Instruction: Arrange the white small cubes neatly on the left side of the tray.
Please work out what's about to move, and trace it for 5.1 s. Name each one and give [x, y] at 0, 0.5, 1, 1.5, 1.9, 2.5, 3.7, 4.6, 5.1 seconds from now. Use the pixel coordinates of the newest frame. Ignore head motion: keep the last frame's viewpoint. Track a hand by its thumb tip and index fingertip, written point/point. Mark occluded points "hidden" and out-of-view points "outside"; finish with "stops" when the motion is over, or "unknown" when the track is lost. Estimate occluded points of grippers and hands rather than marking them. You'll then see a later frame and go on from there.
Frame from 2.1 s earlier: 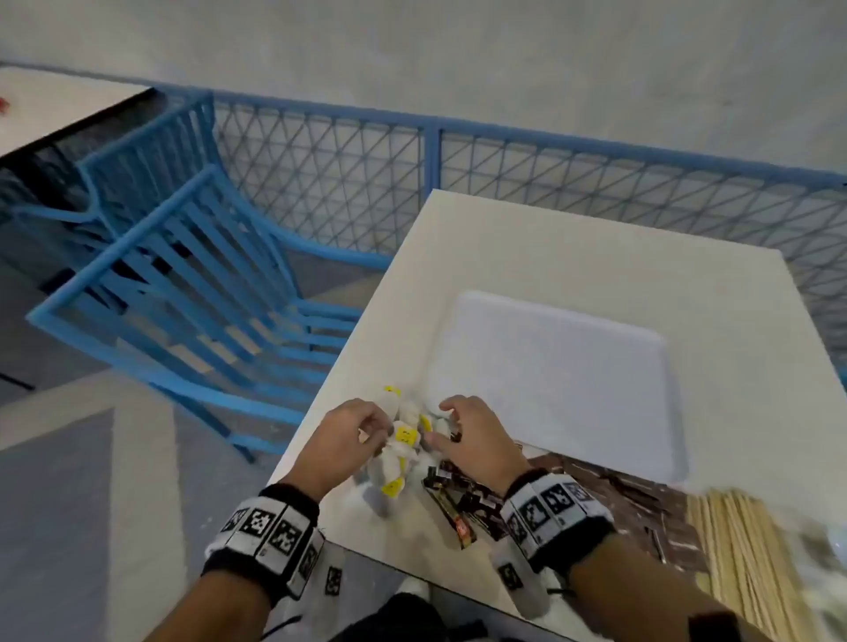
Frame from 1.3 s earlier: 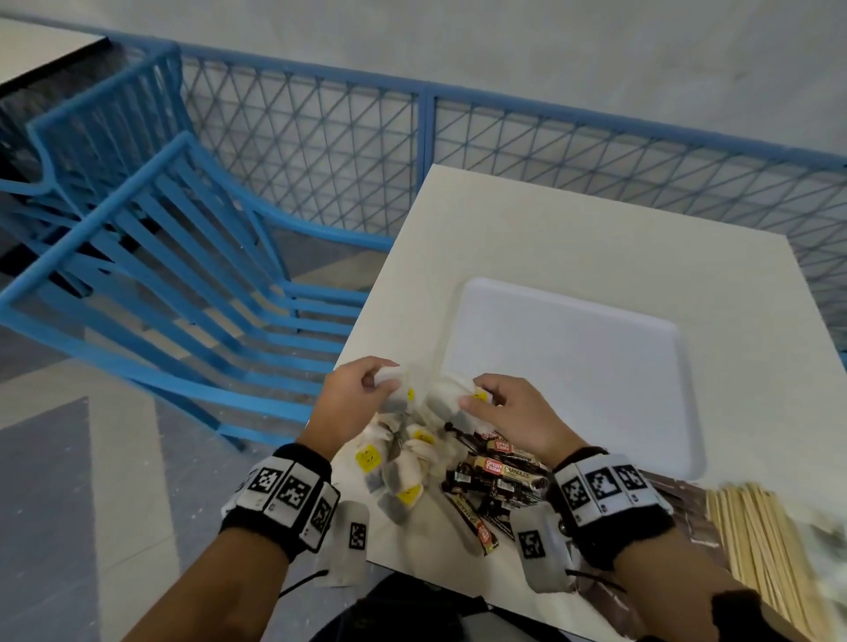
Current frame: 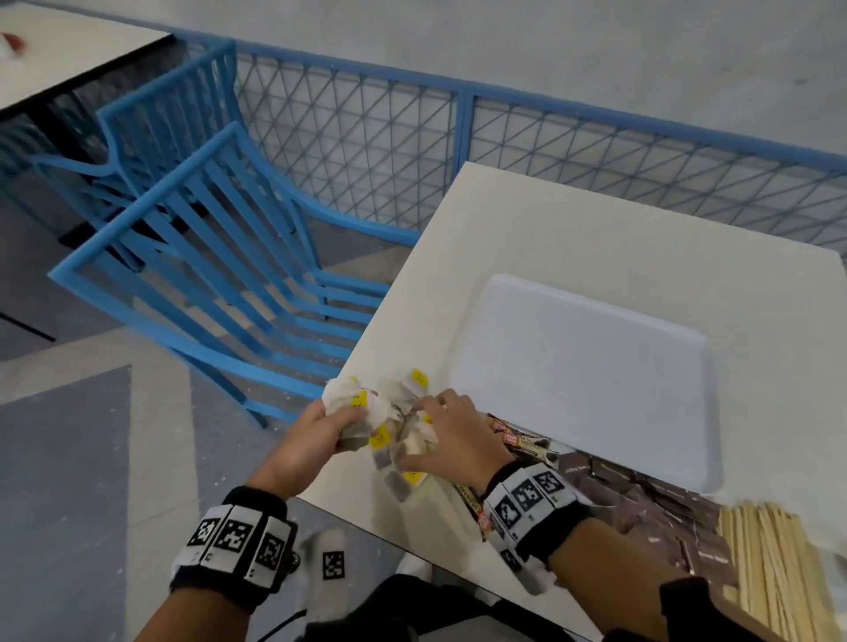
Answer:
white tea bag with yellow tag: hidden hidden hidden hidden hidden [607, 373] [512, 287] [503, 283] [509, 263]
bunch of white tea bags: [352, 404] [365, 413] [409, 365] [464, 366] [495, 361] [561, 354] [448, 278] [459, 280] [466, 275]
left hand: [367, 407]/[379, 396] [378, 409]/[389, 405] [424, 360]/[442, 362] [484, 370]/[493, 374] [530, 380]/[528, 377] [587, 370]/[577, 378] [474, 283]/[458, 294] [483, 285]/[469, 299] [491, 282]/[479, 291]
right hand: [399, 456]/[415, 405] [438, 423]/[437, 418] [461, 389]/[455, 379] [485, 371]/[486, 332] [531, 354]/[528, 365] [602, 371]/[586, 352] [510, 288]/[514, 281] [498, 293]/[506, 288] [507, 268]/[508, 280]

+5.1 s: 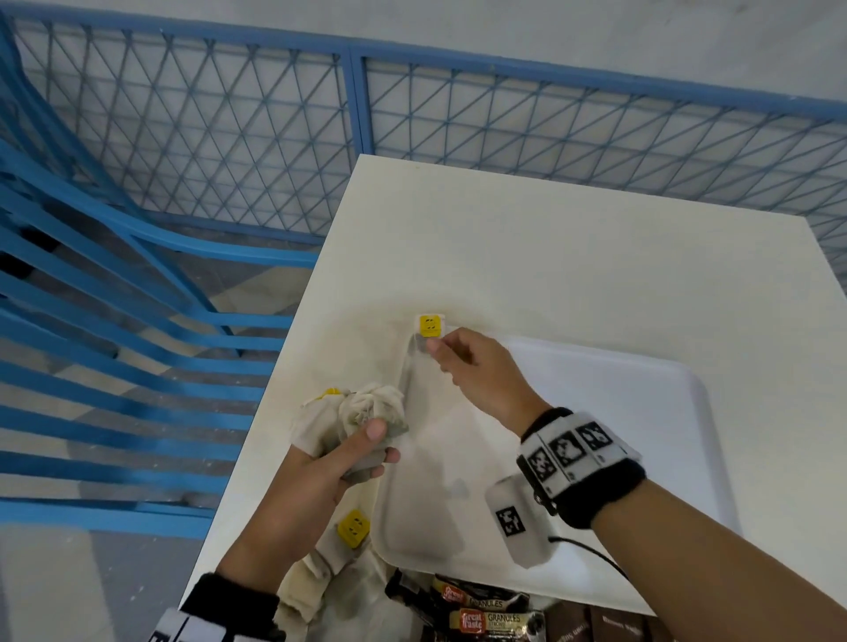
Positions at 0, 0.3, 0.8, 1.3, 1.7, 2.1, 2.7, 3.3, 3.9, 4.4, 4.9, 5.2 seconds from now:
plain white tea bag: hidden hidden [432, 404] [452, 419] [448, 451] [449, 444] [466, 337] [461, 336] stops
plain white tea bag: hidden hidden hidden hidden hidden hidden hidden hidden [394, 400] [434, 369] [424, 355] [422, 358]
bunch of white tea bags: [349, 424] [366, 418] [365, 410] [374, 419] [380, 424] [372, 412] [343, 416] [356, 417] [343, 411] [337, 412] [332, 416] [343, 416]
left hand: [391, 443]/[386, 408] [407, 429]/[409, 404] [393, 415]/[398, 401] [412, 452]/[408, 419] [413, 464]/[414, 427] [409, 428]/[404, 406] [375, 432]/[368, 404] [387, 432]/[380, 405] [387, 418]/[385, 399] [368, 405]/[378, 402] [363, 410]/[374, 402] [358, 408]/[381, 394]
right hand: [429, 338]/[434, 355] [403, 406]/[410, 403] [437, 412]/[422, 401] [459, 427]/[443, 385] [458, 452]/[439, 411] [441, 443]/[434, 437] [468, 338]/[493, 338] [461, 347]/[458, 334] [409, 405]/[405, 417] [437, 379]/[443, 376] [429, 362]/[456, 350] [429, 344]/[451, 346]

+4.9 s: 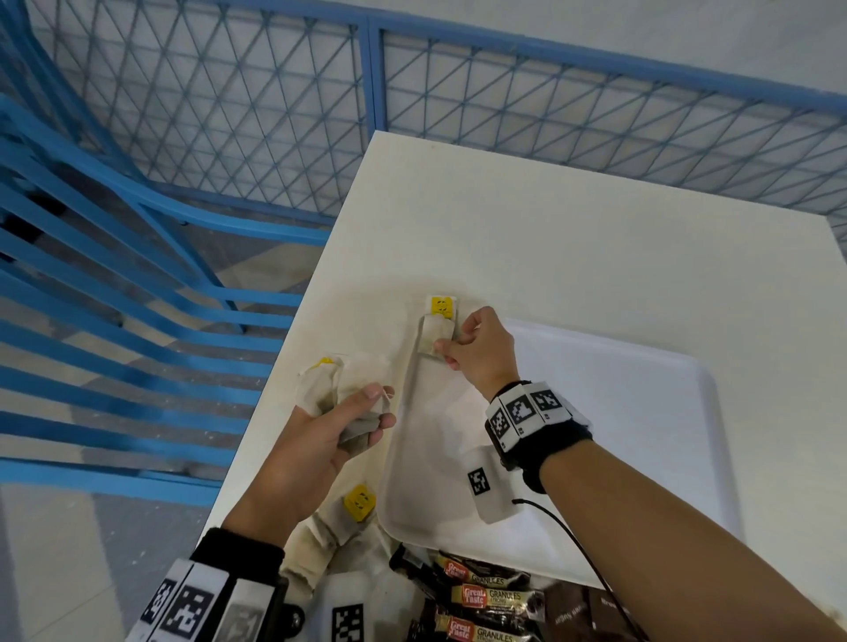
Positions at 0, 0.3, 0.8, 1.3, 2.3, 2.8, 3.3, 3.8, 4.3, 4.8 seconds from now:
plain white tea bag: hidden hidden [419, 367] [426, 369] [473, 345] [475, 335] stops
white tea bag with yellow tag: hidden hidden [387, 373] [381, 374] [386, 377] [420, 382] [438, 384] [434, 359] [435, 351] [429, 354]
bunch of white tea bags: [344, 390] [355, 391] [358, 389] [348, 388] [353, 397] [371, 393] [370, 403] [343, 405] [347, 405] [369, 397]
left hand: [376, 386]/[385, 379] [370, 384]/[392, 372] [405, 379]/[411, 377] [397, 374]/[395, 386] [374, 384]/[409, 393] [406, 388]/[427, 386] [401, 394]/[413, 401] [367, 393]/[374, 395] [373, 395]/[380, 396] [380, 396]/[393, 391]
right hand: [439, 344]/[468, 332] [442, 325]/[463, 328] [416, 375]/[411, 378] [434, 391]/[440, 374] [470, 353]/[472, 328] [417, 386]/[412, 380] [438, 383]/[443, 382] [442, 363]/[443, 357] [439, 355]/[457, 349] [440, 358]/[446, 346]

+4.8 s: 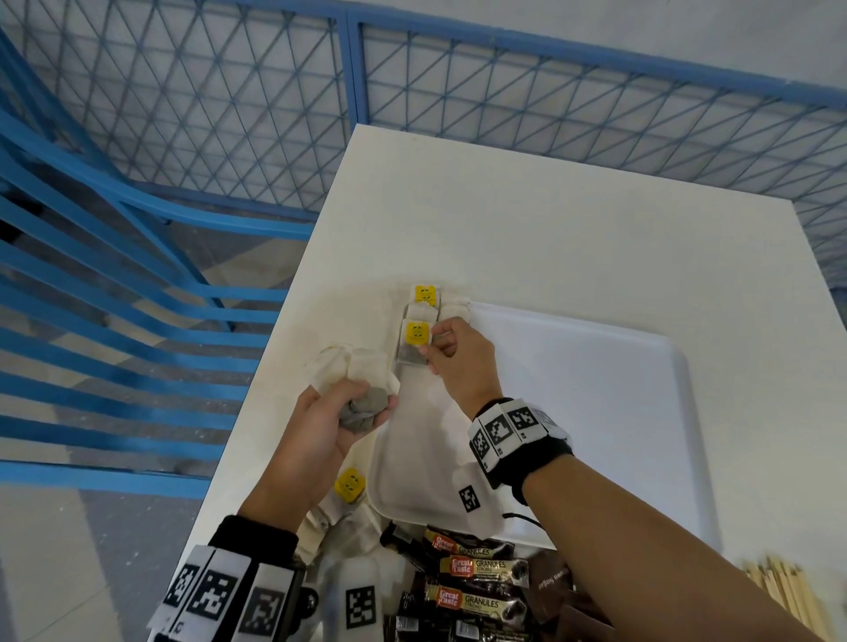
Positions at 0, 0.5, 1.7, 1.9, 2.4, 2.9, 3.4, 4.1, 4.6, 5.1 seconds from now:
plain white tea bag: hidden [401, 373] [449, 343] stops
white tea bag with yellow tag: hidden [375, 364] [376, 382] [371, 383] [380, 374] [403, 384] [404, 388] [412, 357] stops
plain white tea bag: hidden hidden hidden hidden hidden hidden hidden [367, 405] [381, 404] [388, 401]
bunch of white tea bags: [355, 380] [349, 372] [355, 382] [350, 383] [352, 375] [368, 381] [348, 388] [323, 395] [335, 394] [342, 385]
left hand: [366, 379]/[378, 374] [391, 375]/[402, 356] [378, 386]/[388, 369] [375, 388]/[382, 369] [386, 386]/[392, 364] [399, 394]/[415, 375] [383, 394]/[392, 378] [350, 397]/[355, 383] [364, 397]/[374, 383] [372, 385]/[385, 374]
right hand: [425, 344]/[430, 332] [415, 355]/[399, 360] [453, 342]/[472, 344] [449, 342]/[465, 343] [448, 337]/[459, 345] [414, 377]/[411, 371] [413, 391]/[413, 385] [417, 355]/[434, 351] [417, 355]/[439, 343] [397, 394]/[402, 387]

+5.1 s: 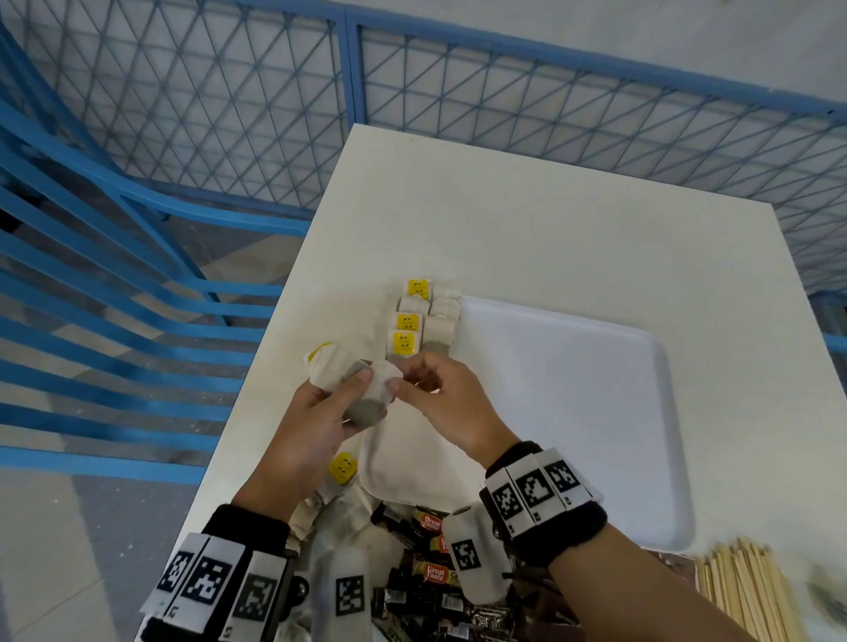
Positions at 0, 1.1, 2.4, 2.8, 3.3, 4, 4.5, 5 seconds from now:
plain white tea bag: [380, 385] [430, 375] [434, 347] stops
plain white tea bag: hidden hidden [379, 389] [395, 382] [397, 366] stops
plain white tea bag: hidden hidden hidden [353, 393] [339, 395] [369, 391] [430, 374] [431, 366]
white tea bag with yellow tag: hidden [332, 370] [335, 399] [313, 402] [299, 402] [330, 401] [348, 408] [387, 396]
bunch of white tea bags: [336, 371] [340, 387] hidden hidden hidden hidden hidden hidden
left hand: [365, 370]/[377, 361] [371, 392]/[376, 385] [381, 412]/[388, 396] [358, 413]/[364, 403] [337, 409]/[348, 398] [365, 409]/[375, 404] [361, 407]/[379, 405] [383, 405]/[386, 402]
right hand: [388, 379]/[394, 374] [425, 380]/[430, 376] [393, 402]/[390, 398] [406, 393]/[407, 392] [397, 377]/[416, 381] [384, 405]/[378, 410] [436, 392]/[440, 388] [438, 379]/[447, 376]

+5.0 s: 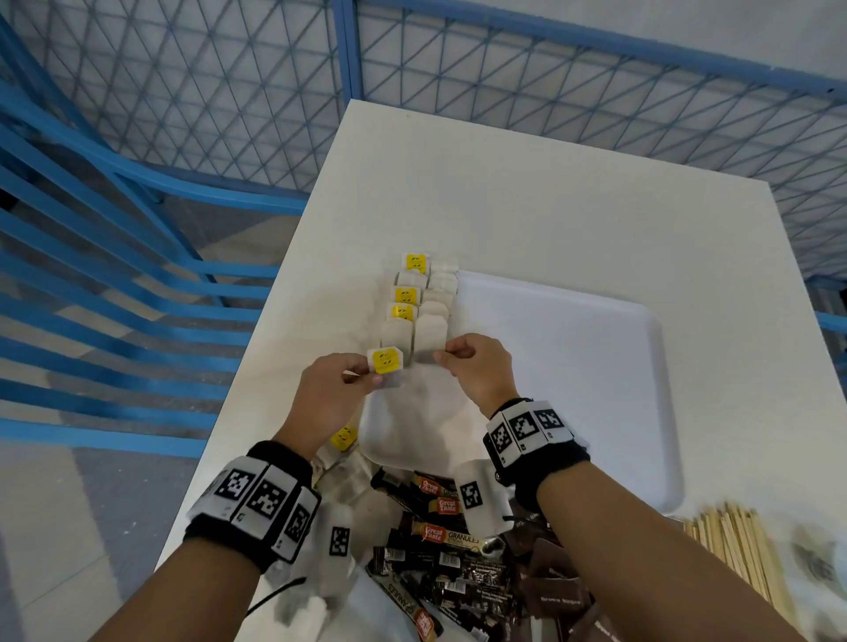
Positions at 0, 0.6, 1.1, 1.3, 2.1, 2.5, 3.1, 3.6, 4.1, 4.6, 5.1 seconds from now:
small bundle of white tea bags: hidden hidden [331, 447] [332, 458] [328, 452] [396, 428] [417, 449] [437, 443] [430, 446] [387, 454] [362, 457]
handful of yellow-tagged tea bags: hidden hidden [301, 586] [301, 586] [301, 586] [314, 585] [314, 529] [341, 482] [345, 505] [334, 496] [340, 485]
left hand: [382, 374]/[385, 371] [382, 363]/[369, 349] [284, 466]/[275, 445] [313, 533]/[297, 435] [286, 503]/[288, 498] [307, 580]/[330, 569] [341, 559]/[333, 519] [365, 568]/[360, 441] [337, 524]/[364, 505] [366, 497]/[380, 473] [344, 401]/[378, 412]
right hand: [436, 351]/[444, 348] [433, 348]/[451, 337] [368, 460]/[367, 457] [312, 509]/[321, 454] [335, 445]/[328, 428] [393, 428]/[385, 417] [412, 447]/[406, 436] [436, 440]/[428, 432] [428, 444]/[420, 436] [387, 454]/[383, 433] [361, 460]/[355, 428]

